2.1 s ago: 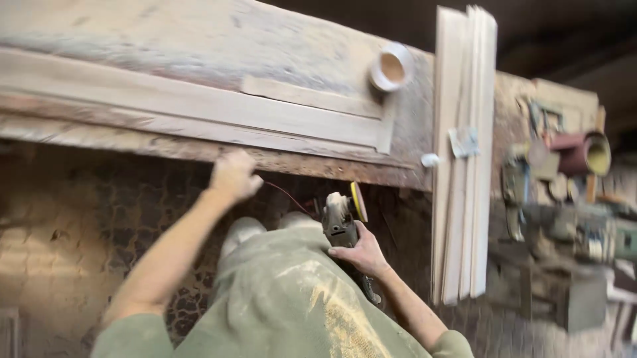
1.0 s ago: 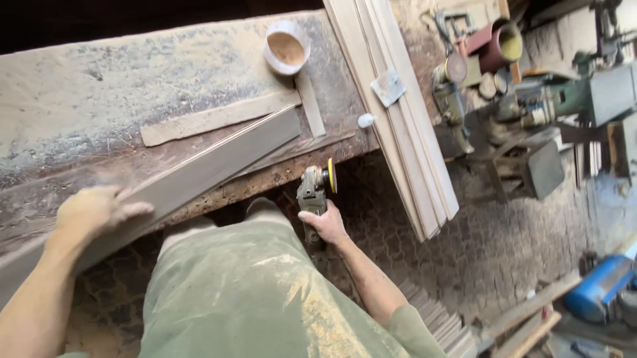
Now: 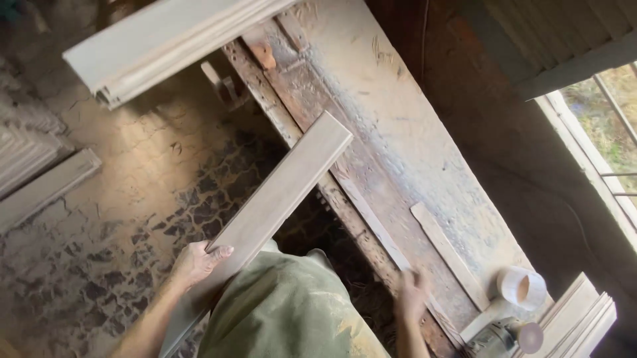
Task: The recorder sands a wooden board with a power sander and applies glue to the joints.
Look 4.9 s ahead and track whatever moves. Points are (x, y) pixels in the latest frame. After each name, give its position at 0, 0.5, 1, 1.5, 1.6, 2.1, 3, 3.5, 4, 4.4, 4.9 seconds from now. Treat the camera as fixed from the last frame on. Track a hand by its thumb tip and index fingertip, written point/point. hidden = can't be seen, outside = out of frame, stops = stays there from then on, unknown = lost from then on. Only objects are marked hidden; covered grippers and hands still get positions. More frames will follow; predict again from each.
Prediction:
long pale wooden board: (244, 234) (203, 179) (195, 68) outside outside outside (174, 19) (2, 138) outside outside outside
bundle of pale wooden boards: (184, 42) (184, 42) (184, 42) (184, 42) (184, 42) outside outside outside outside outside outside
left hand: (231, 249)/(216, 258) (181, 227)/(170, 204) (158, 150)/(149, 127) (198, 6)/outside outside (199, 5)/(205, 36) (151, 27)/(173, 52) (56, 143)/(85, 141) outside/(18, 306) outside outside
right hand: (403, 273)/(412, 269) (253, 156)/(252, 160) (293, 46)/(294, 53) outside outside outside outside unknown

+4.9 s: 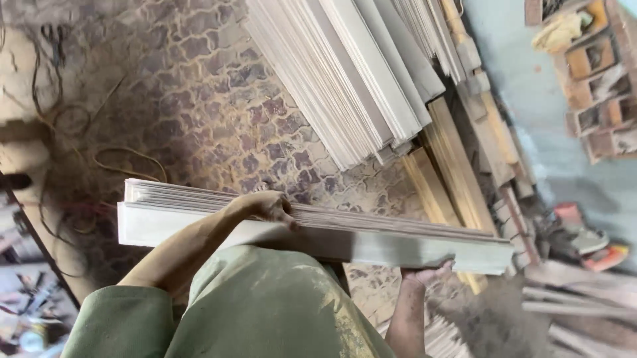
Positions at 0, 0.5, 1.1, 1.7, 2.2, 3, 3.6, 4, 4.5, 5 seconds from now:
long pale wooden board: (317, 242) (299, 130) (306, 51) (299, 91) (300, 92) (308, 101) stops
bundle of pale wooden boards: (318, 219) (305, 117) (312, 53) (301, 91) (307, 93) (317, 96) stops
left hand: (296, 229)/(288, 222) (282, 113)/(272, 112) (273, 35)/(262, 41) (249, 54)/(251, 56) (274, 75)/(268, 74) (188, 12)/(178, 13) (254, 0)/outside (259, 4)/outside outside (328, 78)/(341, 74)
right hand: (453, 260)/(442, 237) (416, 202)/(411, 186) (373, 165)/(370, 165) (308, 153)/(304, 156) (310, 150)/(309, 149) (290, 105)/(287, 113) (260, 186)/(250, 191) (269, 147)/(262, 157) (253, 132)/(246, 133) (150, 103)/(146, 95)

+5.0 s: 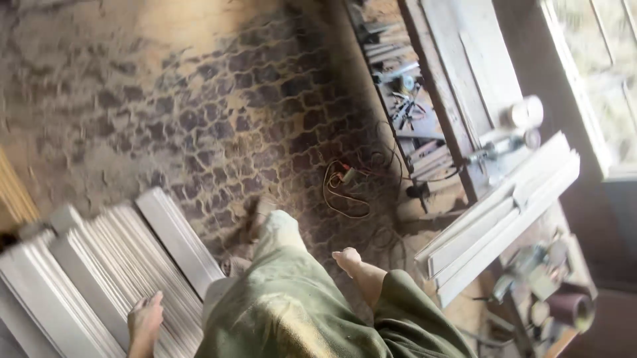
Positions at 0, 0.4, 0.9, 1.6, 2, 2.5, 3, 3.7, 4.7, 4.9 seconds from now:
long pale wooden board with a knot: (518, 214) (518, 214) (518, 214) (520, 230) (493, 258) (521, 200) (437, 153) (354, 30) (367, 49) (367, 49)
left hand: (162, 294)/(145, 301) (209, 220)/(202, 218) (285, 135)/(272, 133) (362, 132)/(349, 131) (355, 158)/(343, 153) (512, 204)/(500, 200) (413, 74)/(411, 83) outside outside outside
right hand: (331, 250)/(334, 256) (336, 222)/(339, 225) (398, 216)/(402, 219) (470, 266)/(474, 281) (490, 277)/(475, 276) (529, 208)/(510, 201) (506, 158)/(495, 148) (428, 9)/(412, 6) (430, 39)/(423, 45) (432, 16)/(442, 28)

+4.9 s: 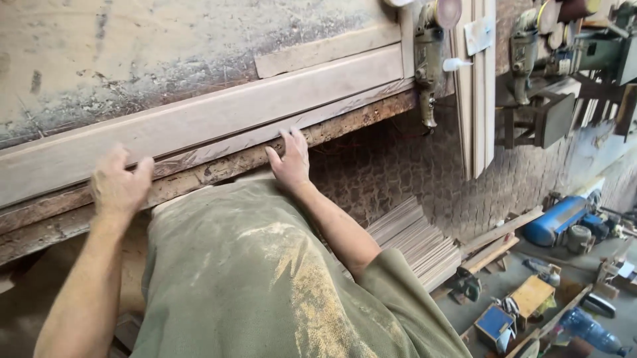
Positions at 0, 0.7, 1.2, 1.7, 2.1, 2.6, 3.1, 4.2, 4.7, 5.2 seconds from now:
angle sander with yellow-rimmed disc: (429, 60) (429, 60) (429, 60) (429, 60) (429, 60) (456, 47) (458, 52) stops
small white glue bottle: (453, 65) (453, 65) (453, 65) (452, 59) (404, 88) (398, 82) (439, 101) (420, 131) (404, 133) (393, 138)
left hand: (144, 163)/(131, 162) (137, 163)/(105, 158) (221, 124)/(191, 114) (407, 103)/(394, 93) (414, 90)/(411, 84) (409, 87)/(406, 74) (441, 110)/(441, 97) (438, 132)/(431, 131) (421, 131)/(409, 118) (410, 134)/(399, 129)
right hand: (268, 150)/(282, 132) (296, 169)/(304, 155) (449, 83)/(463, 80) (450, 62)/(460, 55) (430, 77)/(444, 60) (441, 60)/(464, 36) (474, 87)/(474, 76) (484, 136)/(485, 136) outside unknown

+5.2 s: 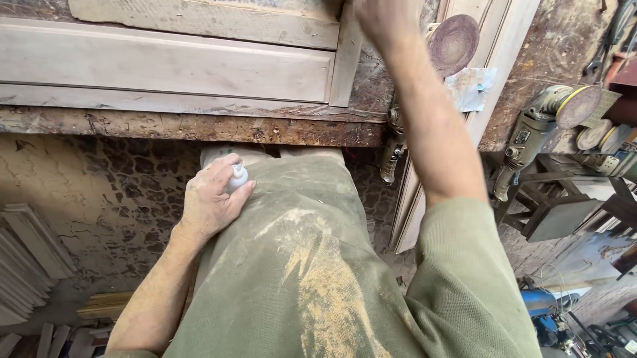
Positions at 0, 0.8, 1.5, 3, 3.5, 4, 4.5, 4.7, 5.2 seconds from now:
small white glue bottle: (236, 177) (269, 110) (298, 88) (311, 89) (306, 91) (229, 106) (269, 108) (302, 91) (239, 127)
left hand: (254, 184)/(241, 171) (281, 120)/(270, 104) (300, 103)/(289, 92) (312, 102)/(302, 91) (308, 101)/(295, 96) (242, 112)/(234, 99) (279, 115)/(266, 112) (311, 102)/(297, 98) (251, 127)/(245, 122)

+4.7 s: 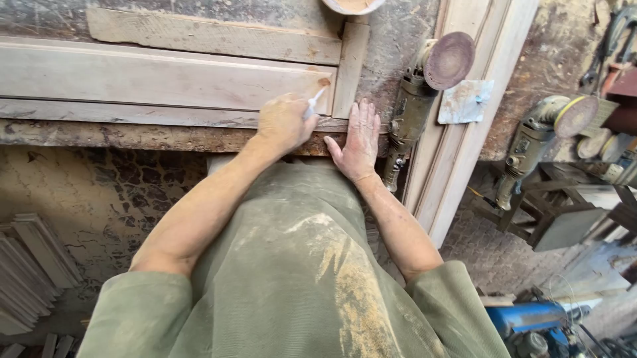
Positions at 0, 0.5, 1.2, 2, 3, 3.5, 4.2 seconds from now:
angle sander with yellow-rimmed disc: (412, 107) (412, 107) (412, 107) (412, 107) (412, 107) (331, 168) (41, 143)
small white glue bottle: (309, 107) (246, 143) outside (225, 124) (331, 50) (388, 10) hidden
left hand: (316, 117)/(304, 114) (260, 141)/(254, 136) (44, 147)/(44, 139) (150, 154)/(147, 132) (188, 146)/(171, 130) (159, 161)/(152, 143) (52, 224)/(51, 199)
right hand: (327, 140)/(358, 104) (326, 136)/(347, 100) (110, 145)/(111, 110) (235, 120)/(252, 112) (387, 118)/(435, 118) (308, 175)/(328, 156) outside/(6, 151)

